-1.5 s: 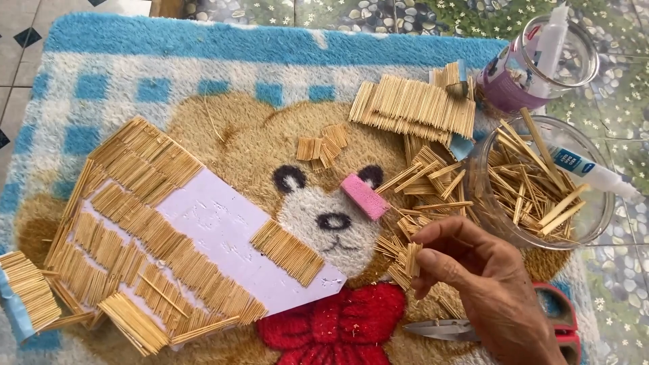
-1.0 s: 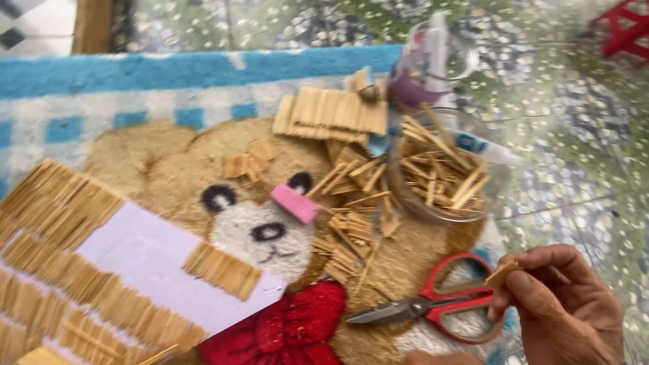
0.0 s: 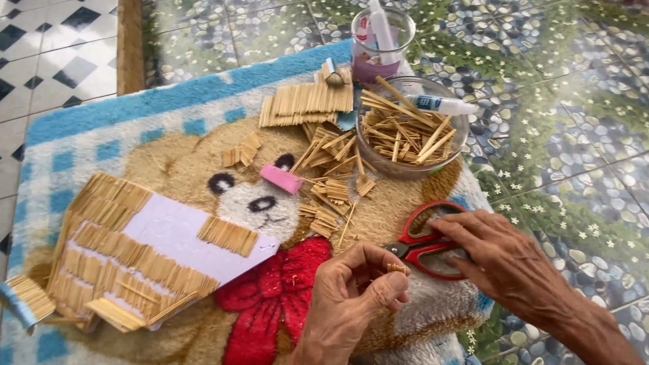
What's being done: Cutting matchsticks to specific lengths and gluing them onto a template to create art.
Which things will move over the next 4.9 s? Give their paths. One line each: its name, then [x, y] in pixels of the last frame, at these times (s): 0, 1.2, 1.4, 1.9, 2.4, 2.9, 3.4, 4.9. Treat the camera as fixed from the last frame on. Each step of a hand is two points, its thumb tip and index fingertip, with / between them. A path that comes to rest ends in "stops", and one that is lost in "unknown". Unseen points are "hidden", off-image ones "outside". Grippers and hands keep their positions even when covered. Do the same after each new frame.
red-handled scissors: [411, 246] [408, 331] [406, 339] [401, 350] [412, 313] [393, 307] [362, 304] [379, 332]
small glued matchstick piece: [396, 269] [337, 336] [338, 340] [334, 339] [329, 338] [332, 327] [350, 345] [326, 323]
left hand: [403, 284]/[399, 274] [337, 354]/[333, 342] [339, 351]/[336, 346] [336, 358]/[334, 344] [338, 355]/[337, 338] [337, 337]/[337, 330] [354, 363]/[345, 340] [321, 335]/[320, 324]
right hand: [462, 263]/[436, 223] outside/[413, 315] outside/[409, 324] [411, 364]/[414, 343] outside/[411, 325] outside/[372, 311] [355, 360]/[365, 312] outside/[386, 316]

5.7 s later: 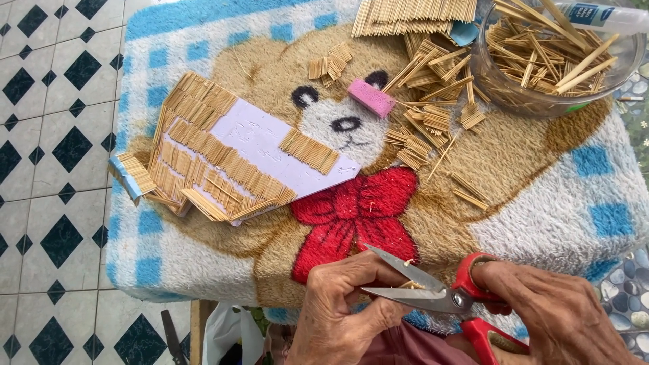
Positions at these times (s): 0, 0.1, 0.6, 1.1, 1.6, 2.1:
red-handled scissors: [459, 300] [460, 301] [463, 308] [481, 282] [500, 230] [504, 178]
small glued matchstick piece: [410, 285] [411, 287] [413, 290] [390, 270] [390, 276] [403, 285]
left hand: [409, 311]/[416, 291] [406, 313]/[413, 294] [408, 315]/[417, 294] [397, 291]/[399, 281] [396, 288]/[398, 274] [403, 300]/[380, 291]
right hand: [484, 340]/[472, 280] [485, 341]/[472, 281] [489, 340]/[478, 287] [470, 333]/[478, 293] [489, 285]/[509, 240] [489, 249]/[483, 230]

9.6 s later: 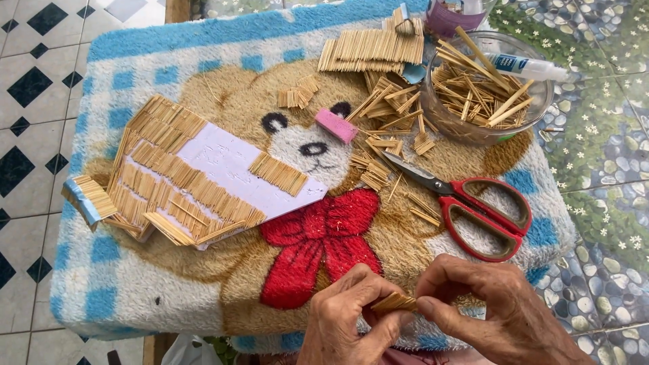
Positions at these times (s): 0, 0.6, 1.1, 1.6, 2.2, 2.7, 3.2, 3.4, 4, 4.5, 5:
red-handled scissors: [452, 193] [452, 193] [452, 193] [452, 193] [450, 194] [477, 263] [417, 297] [413, 297] [413, 307] [415, 303] [402, 301]
wider glued matchstick strip: [394, 303] [389, 304] [385, 308] [383, 308] [368, 296] [352, 304] [343, 298] stops
left hand: [408, 320]/[405, 306] [397, 321]/[396, 311] [387, 321]/[389, 313] [384, 324]/[386, 317] [379, 314]/[384, 300] [367, 322]/[369, 302] [357, 318]/[356, 298] [358, 317]/[358, 299] [361, 319]/[362, 310] [355, 318]/[361, 303] [351, 315]/[356, 296]
right hand: [423, 312]/[426, 311] [425, 318]/[419, 315] [420, 324]/[412, 316] [418, 323]/[413, 323] [480, 232]/[479, 188] [472, 330]/[484, 269] [454, 351]/[437, 278] [447, 354]/[429, 276] [437, 347]/[425, 287] [445, 338]/[427, 283] [421, 348]/[414, 278]

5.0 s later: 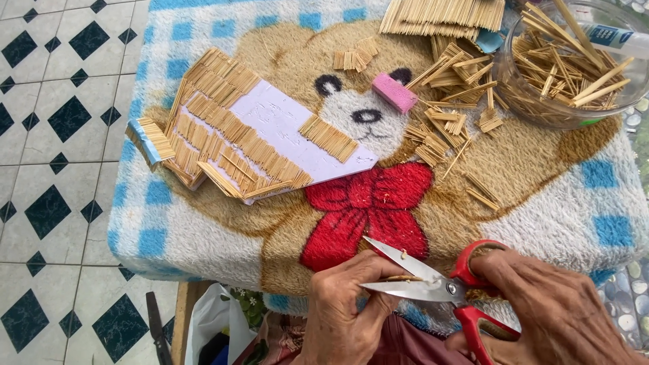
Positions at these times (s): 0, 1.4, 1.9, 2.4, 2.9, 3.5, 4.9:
red-handled scissors: [454, 290] [453, 290] [446, 284] [446, 288] [518, 193] [526, 167] [526, 167]
wider glued matchstick strip: [401, 278] [399, 282] [397, 275] [397, 280] [397, 270] [419, 289] [403, 254]
left hand: [404, 297]/[411, 278] [407, 300]/[415, 284] [410, 295]/[413, 291] [412, 302]/[419, 294] [406, 278]/[418, 269] [430, 300]/[406, 219] [407, 274]/[410, 257]
right hand: [469, 340]/[471, 267] [479, 325]/[474, 279] [470, 321]/[465, 275] [476, 320]/[466, 276] [529, 233]/[532, 201] [452, 275]/[435, 246] [423, 270]/[425, 262]

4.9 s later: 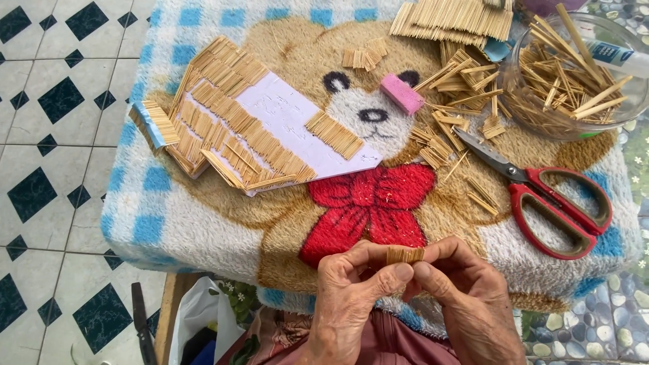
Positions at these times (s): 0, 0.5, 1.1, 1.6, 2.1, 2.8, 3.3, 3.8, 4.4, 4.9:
red-handled scissors: [525, 179] [525, 179] [540, 189] [516, 267] [460, 283] [447, 279] [453, 289] [460, 297] [456, 293] [458, 290]
wider glued matchstick strip: [405, 255] [393, 260] [395, 267] [395, 260] [395, 261] [391, 264] [400, 270] [402, 275] stops
left hand: [409, 275]/[413, 258] [400, 270]/[398, 264] [404, 285]/[405, 269] [405, 274]/[407, 264] [405, 280]/[401, 267] [409, 279]/[408, 267] [414, 290]/[417, 274] [408, 297]/[418, 280] [412, 305]/[424, 278] [410, 293]/[425, 282]
right hand: [422, 272]/[424, 265] [448, 274]/[444, 260] [566, 239]/[568, 195] [518, 330]/[533, 264] [471, 339]/[477, 270] [470, 331]/[463, 268] [464, 339]/[462, 277] [478, 339]/[470, 279] [458, 354]/[467, 273] [458, 345]/[475, 277]

